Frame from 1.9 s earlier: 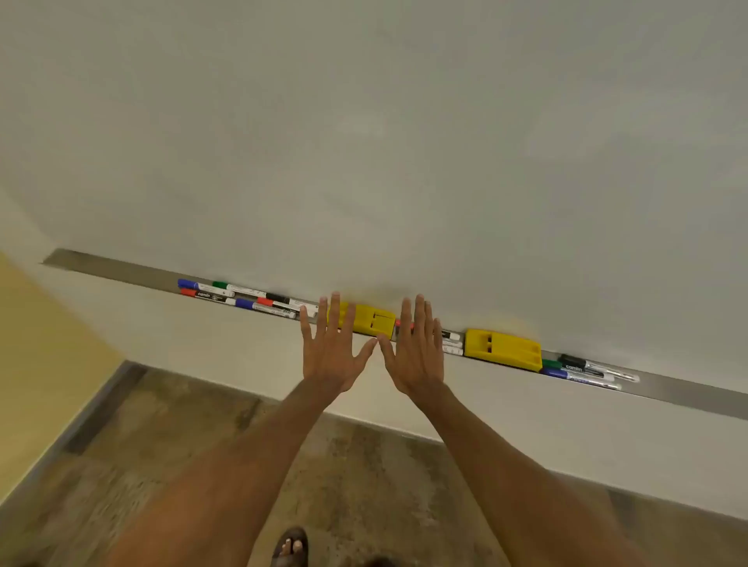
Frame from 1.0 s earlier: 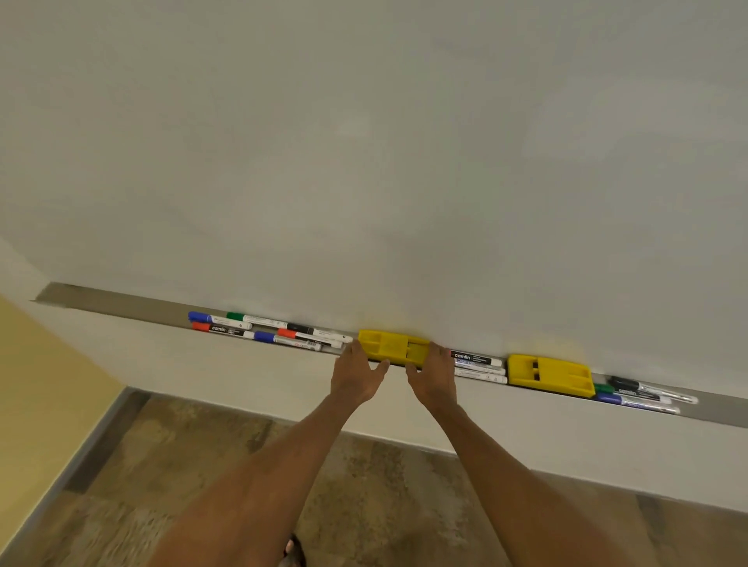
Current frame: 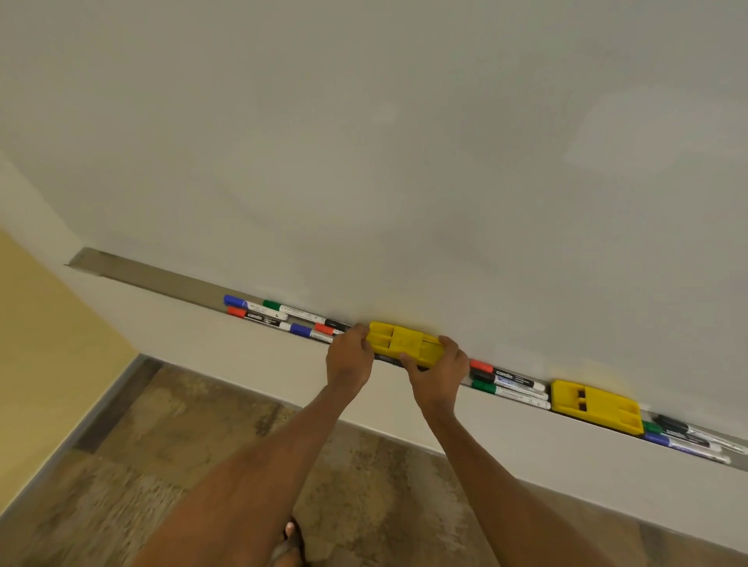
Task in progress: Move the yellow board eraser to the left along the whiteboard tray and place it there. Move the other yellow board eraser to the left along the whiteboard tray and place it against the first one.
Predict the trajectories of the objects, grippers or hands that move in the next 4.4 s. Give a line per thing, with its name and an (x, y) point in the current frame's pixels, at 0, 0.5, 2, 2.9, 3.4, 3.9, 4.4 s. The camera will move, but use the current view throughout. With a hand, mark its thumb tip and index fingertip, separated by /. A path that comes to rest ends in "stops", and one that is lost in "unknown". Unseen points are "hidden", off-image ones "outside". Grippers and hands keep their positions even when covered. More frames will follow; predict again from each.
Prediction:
yellow board eraser: (406, 344) (312, 323) (170, 279) (145, 273) (139, 273) stops
left hand: (363, 334)/(365, 327) (264, 310)/(267, 309) (117, 282)/(119, 266) (108, 283)/(93, 267) (182, 295)/(162, 278) (283, 330)/(266, 304) (395, 371)/(375, 346)
right hand: (403, 355)/(440, 339) (304, 335)/(340, 317) (144, 289)/(172, 271) (130, 281)/(153, 269) (192, 314)/(214, 293) (305, 341)/(323, 324) (416, 377)/(432, 355)

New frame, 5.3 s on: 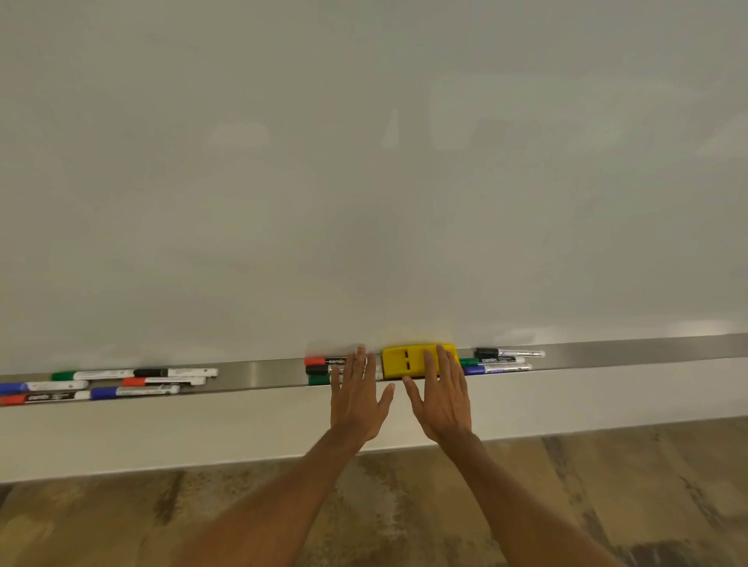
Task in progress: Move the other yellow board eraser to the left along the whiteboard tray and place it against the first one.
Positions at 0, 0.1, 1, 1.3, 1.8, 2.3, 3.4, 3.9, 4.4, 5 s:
yellow board eraser: (418, 360) (418, 360) (399, 361) (342, 366) (227, 374) (134, 375) (8, 381) outside outside (12, 382)
blue marker: (39, 386) (39, 386) (39, 386) (39, 386) (39, 386) (39, 386) hidden hidden (26, 388) (60, 384)
left hand: (394, 383)/(370, 349) (401, 375)/(375, 346) (375, 372)/(365, 352) (329, 382)/(308, 357) (205, 392)/(176, 370) (109, 395)/(87, 378) outside outside outside outside
right hand: (408, 374)/(427, 357) (416, 368)/(437, 349) (394, 373)/(424, 348) (340, 386)/(369, 351) (224, 411)/(240, 365) (126, 419)/(140, 368) outside outside (47, 427)/(20, 400) (50, 399)/(82, 394)

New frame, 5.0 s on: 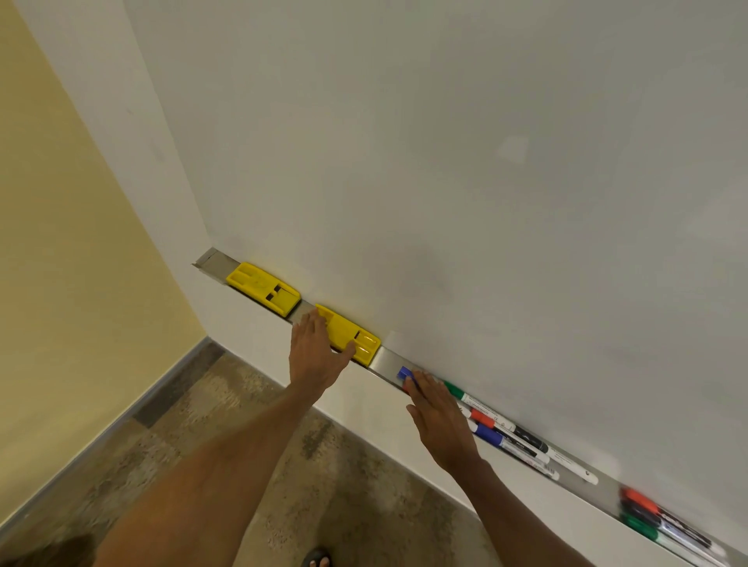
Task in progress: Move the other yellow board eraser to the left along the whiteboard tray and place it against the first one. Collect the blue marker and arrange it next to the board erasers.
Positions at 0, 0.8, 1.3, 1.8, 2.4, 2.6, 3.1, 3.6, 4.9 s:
yellow board eraser: (348, 334) (338, 329) (331, 324) (323, 321) stops
blue marker: (409, 376) (434, 393) (434, 393) (430, 390) (426, 386) (425, 386) (423, 378) (418, 391) (491, 468)
left hand: (354, 342)/(319, 313) (341, 334)/(330, 309) (330, 329)/(321, 304) (370, 356)/(375, 343) (399, 371)/(397, 358) (398, 377)/(397, 361) (391, 362)/(384, 353) (413, 376)/(417, 373) (475, 444)/(487, 438)
right hand: (414, 396)/(412, 390) (354, 366)/(367, 340) (346, 363)/(358, 335) (403, 375)/(399, 362) (424, 405)/(427, 379) (422, 407)/(429, 380) (412, 398)/(422, 372) (424, 395)/(430, 380) (554, 483)/(552, 473)

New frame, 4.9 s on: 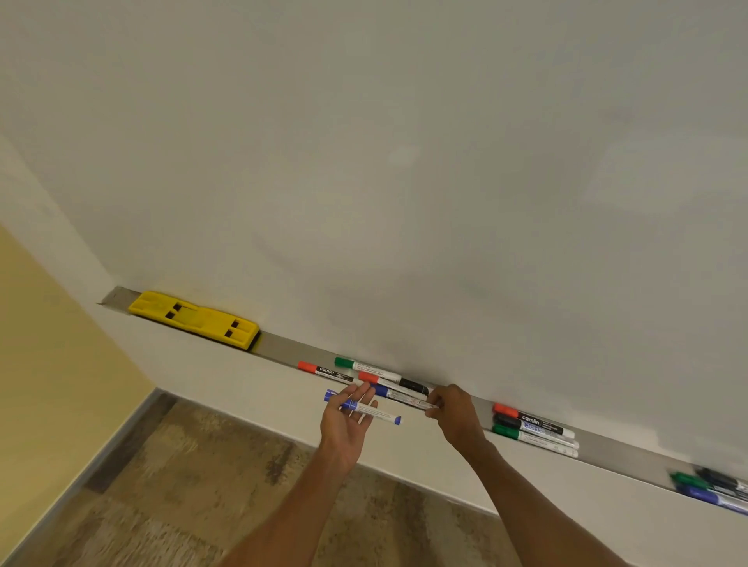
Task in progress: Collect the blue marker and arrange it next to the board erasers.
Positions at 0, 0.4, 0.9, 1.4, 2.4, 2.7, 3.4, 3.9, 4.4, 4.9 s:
blue marker: (362, 407) (376, 409) (406, 412) (473, 433) (587, 466) (592, 470) (591, 474) (588, 471) (507, 429) (386, 390)
blue marker: (406, 399) (393, 392) (405, 403) (468, 423) (581, 457) (586, 462) (585, 464) (565, 445) (504, 418) (387, 380)
blue marker: (719, 499) (719, 499) (719, 499) (719, 499) (709, 499) (695, 494) (664, 477) (575, 437) (506, 409) (388, 370)
left hand: (351, 392)/(362, 386) (366, 396)/(375, 391) (405, 396)/(404, 386) (470, 418)/(467, 412) (588, 448)/(576, 438) (594, 452)/(579, 443) (595, 457)/(583, 446) (600, 453)/(576, 437) (508, 415)/(500, 405) (389, 375)/(382, 371)
right hand: (431, 413)/(430, 405) (423, 410)/(423, 403) (447, 414)/(440, 406) (527, 435)/(518, 428) (711, 501)/(702, 488) (707, 501)/(693, 491) (657, 468)/(647, 468) (581, 428)/(573, 423) (527, 401)/(522, 400) (423, 380)/(419, 377)

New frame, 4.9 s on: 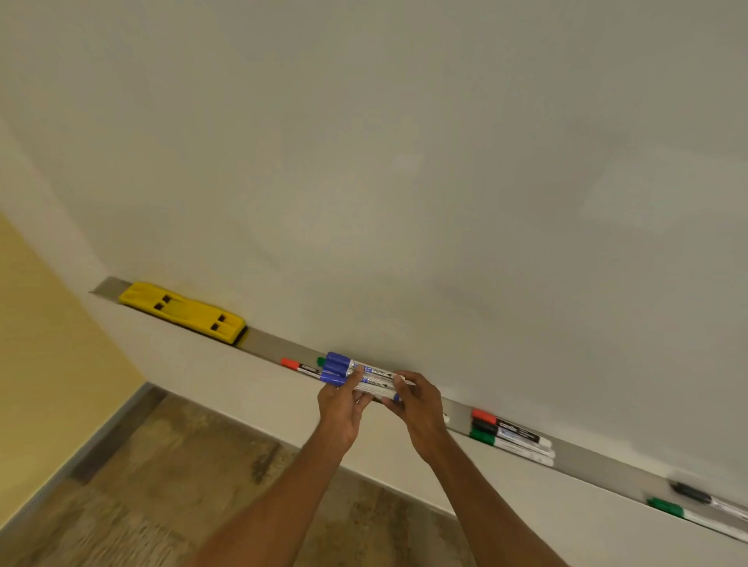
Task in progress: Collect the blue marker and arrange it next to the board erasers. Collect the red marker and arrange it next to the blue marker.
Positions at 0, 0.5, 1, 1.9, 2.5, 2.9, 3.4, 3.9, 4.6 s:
blue marker: (359, 387) (298, 365) (276, 355) (261, 353) stops
blue marker: (361, 378) (301, 359) (280, 349) (266, 347) stops
blue marker: (363, 368) (302, 349) (280, 341) (269, 338) stops
red marker: (306, 369) (306, 369) (306, 369) (313, 372) (317, 374) (336, 381) (337, 384) (318, 359) (330, 399)
left hand: (363, 373)/(358, 369) (289, 351)/(279, 347) (250, 352)/(247, 322) (255, 390)/(270, 351) (260, 360)/(264, 330) (264, 365)/(264, 333) (291, 375)/(291, 349) (306, 366)/(320, 359) (336, 383)/(326, 376)
right hand: (396, 378)/(393, 376) (326, 359)/(328, 354) (295, 345)/(300, 343) (288, 351)/(292, 344) (298, 361)/(298, 352) (322, 369)/(315, 362) (318, 375)/(310, 373) (305, 355)/(297, 348) (376, 389)/(376, 387)

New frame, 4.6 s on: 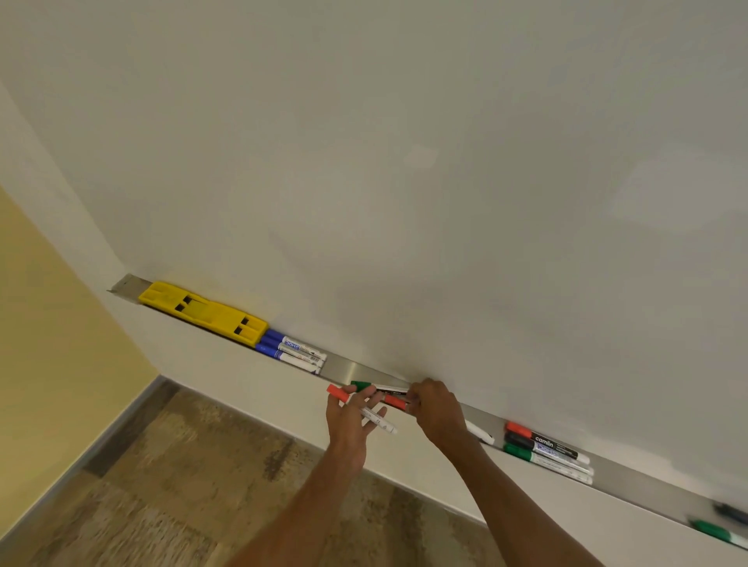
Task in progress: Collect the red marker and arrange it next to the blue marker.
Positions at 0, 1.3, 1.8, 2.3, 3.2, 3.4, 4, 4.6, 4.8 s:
red marker: (361, 409) (421, 425) (460, 440) (473, 445) (473, 435) (460, 431) (352, 408) (343, 403) (351, 405)
red marker: (409, 407) (421, 416) (451, 428) (462, 433) (461, 423) (451, 419) (353, 398) (348, 395) (354, 398)
red marker: (547, 442) (547, 442) (546, 440) (552, 445) (480, 418) (467, 414) (362, 391) (356, 388) (363, 390)
green marker: (385, 387) (385, 387) (385, 387) (385, 387) (385, 387) (385, 387) (389, 389) (397, 390) (407, 394)
black marker: (473, 429) (473, 429) (473, 429) (473, 429) (473, 429) (473, 429) (474, 428) (477, 427) (491, 432)
left hand: (371, 395)/(360, 387) (422, 410)/(425, 404) (461, 424)/(466, 420) (475, 432)/(476, 424) (488, 427)/(482, 417) (474, 420)/(467, 410) (360, 392)/(357, 387) (352, 387)/(352, 382) (359, 390)/(359, 385)
right hand: (412, 402)/(410, 399) (453, 410)/(441, 410) (566, 452)/(550, 442) (568, 465)/(555, 446) (486, 420)/(476, 423) (467, 418)/(461, 419) (420, 405)/(399, 390) (417, 412)/(410, 400) (427, 420)/(421, 411)

